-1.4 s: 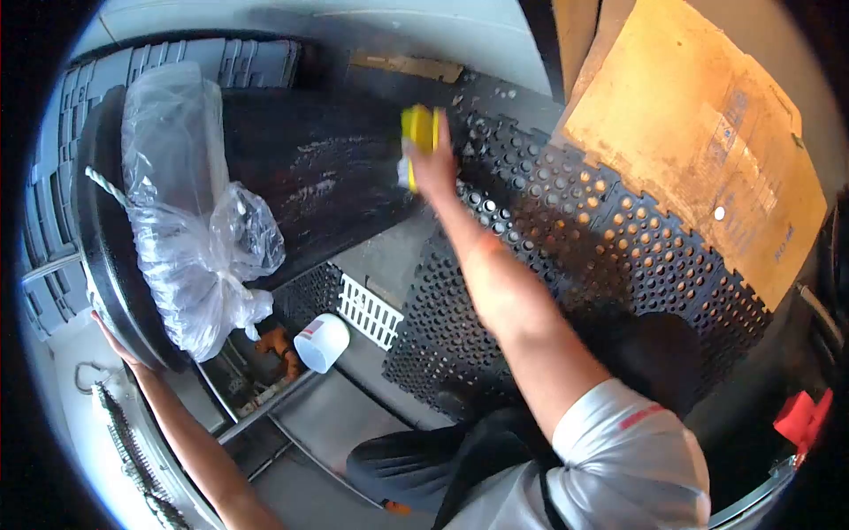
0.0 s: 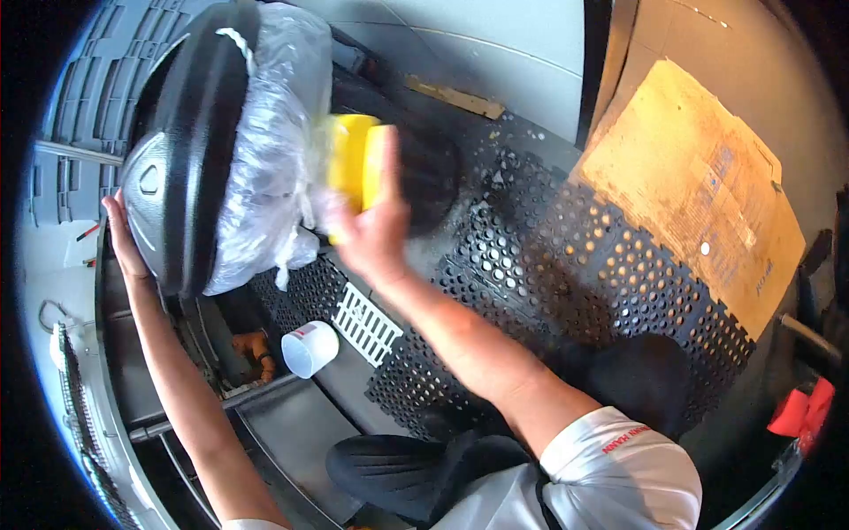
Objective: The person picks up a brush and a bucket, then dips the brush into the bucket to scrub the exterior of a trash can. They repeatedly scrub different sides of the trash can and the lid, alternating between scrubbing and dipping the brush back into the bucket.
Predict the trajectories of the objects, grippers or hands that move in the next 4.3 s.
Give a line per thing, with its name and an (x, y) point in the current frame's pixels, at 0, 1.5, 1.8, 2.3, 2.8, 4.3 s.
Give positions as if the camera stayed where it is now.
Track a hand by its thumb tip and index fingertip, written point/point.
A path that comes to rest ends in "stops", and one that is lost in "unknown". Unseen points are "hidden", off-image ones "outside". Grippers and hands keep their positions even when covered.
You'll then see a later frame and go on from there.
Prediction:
yellow scrub brush: (353, 166) (402, 224) (395, 228) (416, 244) (425, 255) (361, 334)
small translucent white bucket: (309, 348) (309, 348) (309, 348) (309, 348) (309, 348) (359, 337)
black lidded trash can with liner: (272, 152) (274, 145) (277, 161) (276, 171) (274, 179) (298, 188)
left hand: (107, 200)/(138, 176) (120, 199)/(141, 193) (131, 231)/(131, 213) (129, 234)/(136, 209) (120, 237)/(123, 219) (341, 348)/(331, 323)
right hand: (351, 187)/(413, 139) (388, 225)/(444, 211) (377, 240)/(433, 200) (404, 235)/(449, 218) (405, 254)/(451, 236) (365, 344)/(363, 324)

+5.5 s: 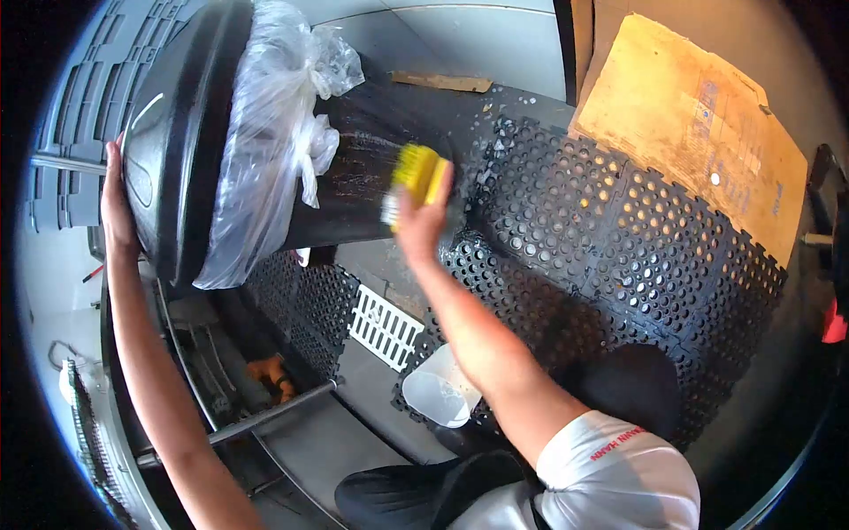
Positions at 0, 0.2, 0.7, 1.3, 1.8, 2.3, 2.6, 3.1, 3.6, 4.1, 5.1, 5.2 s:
yellow scrub brush: (415, 183) (440, 178) (389, 146) (437, 157) (401, 134) (415, 164) (411, 173) (422, 177) (428, 185) (392, 218) (422, 212) (388, 185)
left hand: (107, 149)/(132, 132) (104, 157)/(129, 139) (105, 154)/(133, 138) (103, 152)/(129, 135) (103, 155)/(130, 136) (104, 161)/(127, 144) (106, 162)/(127, 149) (106, 165)/(119, 153) (111, 168)/(117, 148) (109, 160)/(121, 143) (113, 173)/(118, 150) (113, 177)/(116, 155)
right hand: (401, 190)/(452, 167) (428, 180)/(468, 155) (375, 168)/(423, 126) (422, 169)/(461, 129) (389, 144)/(416, 139) (416, 159)/(427, 172) (418, 170)/(432, 184) (425, 174)/(434, 186) (423, 187)/(433, 192) (365, 231)/(387, 225) (417, 198)/(424, 206) (380, 189)/(399, 191)

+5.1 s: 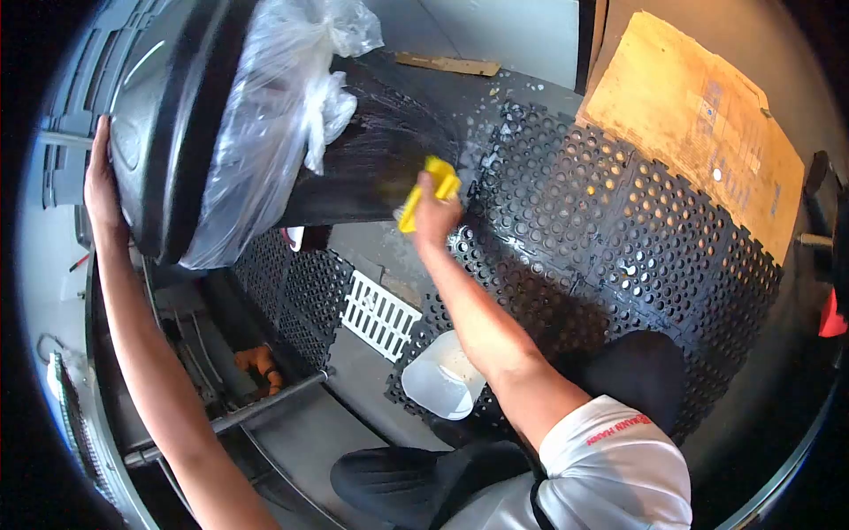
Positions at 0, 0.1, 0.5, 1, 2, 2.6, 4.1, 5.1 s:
yellow scrub brush: (428, 192) (399, 159) (431, 130) (446, 132) (452, 177) (378, 171) (437, 222) (449, 309)
small translucent white bucket: (443, 376) (443, 376) (443, 376) (443, 376) (443, 376) (443, 376) (443, 376) (391, 322)
black lidded trash can with liner: (279, 132) (272, 134) (278, 127) (274, 127) (277, 126) (274, 130) (261, 140) (266, 165)
left hand: (100, 138)/(107, 114) (99, 142)/(105, 120) (96, 141)/(106, 125) (94, 145)/(112, 130) (93, 147)/(103, 131) (99, 141)/(108, 123) (223, 299)/(165, 275) (386, 356)/(354, 320)
right hand: (424, 177)/(430, 186) (390, 163)/(410, 166) (417, 118)/(426, 119) (434, 116)/(440, 125) (445, 157)/(453, 170) (373, 168)/(390, 175) (432, 202)/(442, 207) (392, 312)/(391, 301)

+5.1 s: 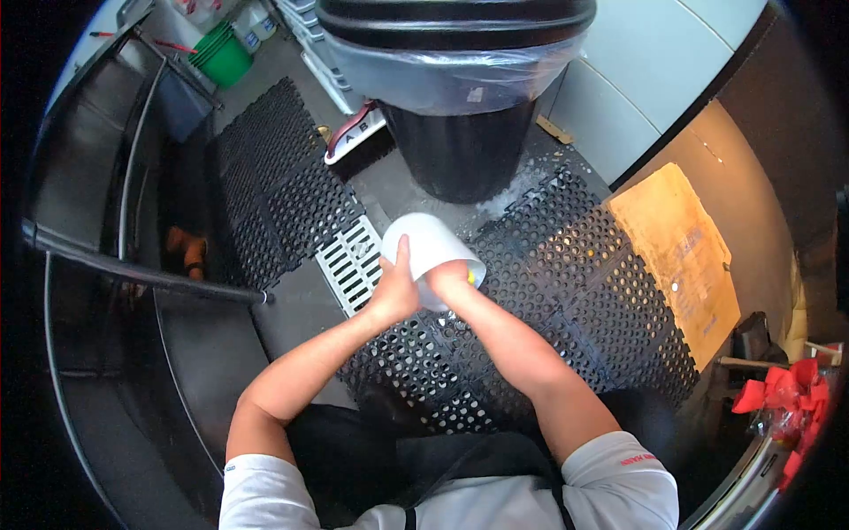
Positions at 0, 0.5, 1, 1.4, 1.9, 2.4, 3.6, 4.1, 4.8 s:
yellow scrub brush: (471, 277) (437, 291) (544, 120) (531, 134) (549, 129) (561, 100) (511, 189) (514, 188) (542, 156)
small translucent white bucket: (430, 257) (445, 281) (436, 306) stops
black lidded trash can with liner: (455, 86) (455, 86) (455, 86) (440, 50) (443, 59) (444, 54) (449, 61) (439, 57) (429, 61)
left hand: (408, 285)/(397, 238) (414, 282)/(413, 250) (418, 229)/(385, 167) outside outside outside outside outside outside
right hand: (419, 256)/(419, 247) (441, 291)/(447, 278) (542, 118)/(553, 128) (534, 132)/(538, 142) (556, 127)/(555, 131) (567, 98)/(565, 102) (518, 173)/(515, 188) (517, 175)/(518, 189) (545, 142)/(539, 147)

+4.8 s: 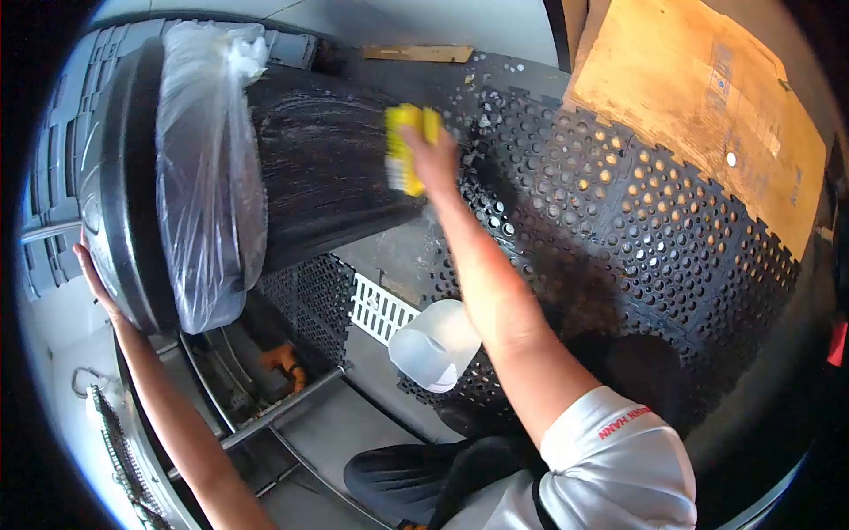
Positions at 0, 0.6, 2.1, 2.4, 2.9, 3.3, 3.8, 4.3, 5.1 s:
yellow scrub brush: (411, 146) (411, 203) (403, 186) (392, 197) (443, 212) (340, 227) (350, 224) (418, 191) (56, 247)
black lidded trash can with liner: (245, 172) (245, 168) (236, 184) (229, 180) (235, 170) (224, 170) (232, 171) (223, 200) (223, 221)
left hand: (78, 247)/(93, 218) (80, 241)/(92, 207) (76, 245)/(93, 210) (75, 239)/(89, 205) (84, 236)/(88, 206) (105, 231)/(100, 208) (113, 237)/(103, 220) (103, 276)/(99, 260) (111, 250)/(129, 230)
right hand: (395, 132)/(404, 134) (395, 185)/(416, 185) (396, 182)/(416, 177) (378, 185)/(393, 183) (433, 197)/(449, 199) (329, 222)/(354, 212) (341, 217)/(369, 209) (421, 168)/(427, 155) (83, 259)/(70, 219)

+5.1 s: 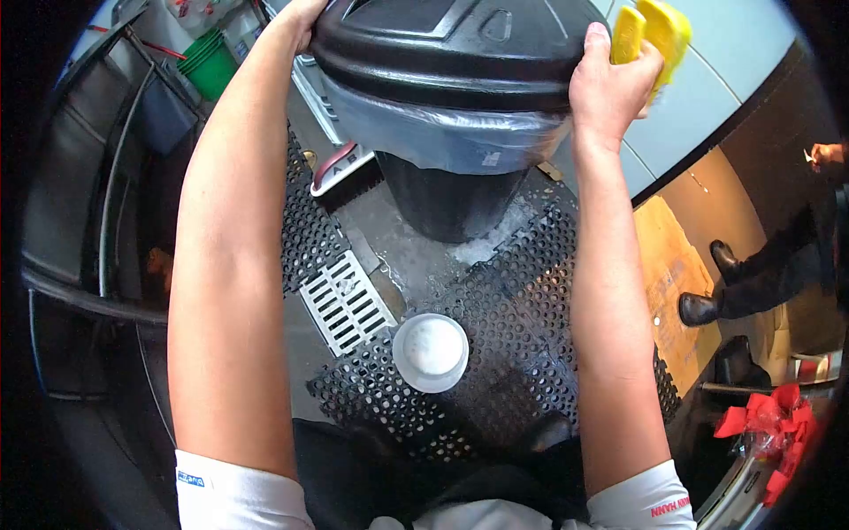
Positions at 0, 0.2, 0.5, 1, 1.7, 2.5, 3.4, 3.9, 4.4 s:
yellow scrub brush: (653, 45) (643, 36) (643, 25) (561, 269) (445, 348) (470, 332) (539, 215) (527, 222) (568, 177)
small translucent white bucket: (430, 352) (430, 352) (430, 352) (430, 352) (442, 338) (440, 334) (458, 361) stops
black lidded trash can with liner: (448, 106) (446, 111) (483, 104) (487, 112) (487, 112) (487, 112) (460, 90) (451, 88) (446, 83)
left hand: outside outside outside/(376, 6) (350, 56)/(320, 74) (419, 352)/(418, 338) (420, 346)/(421, 318) outside outside outside
right hand: (598, 26)/(634, 41) (586, 18)/(608, 30) (627, 20)/(634, 18) (570, 248)/(574, 251) (440, 348)/(441, 336) (462, 340)/(468, 320) (538, 204)/(552, 210) (526, 214)/(546, 224) (563, 169)/(583, 171)

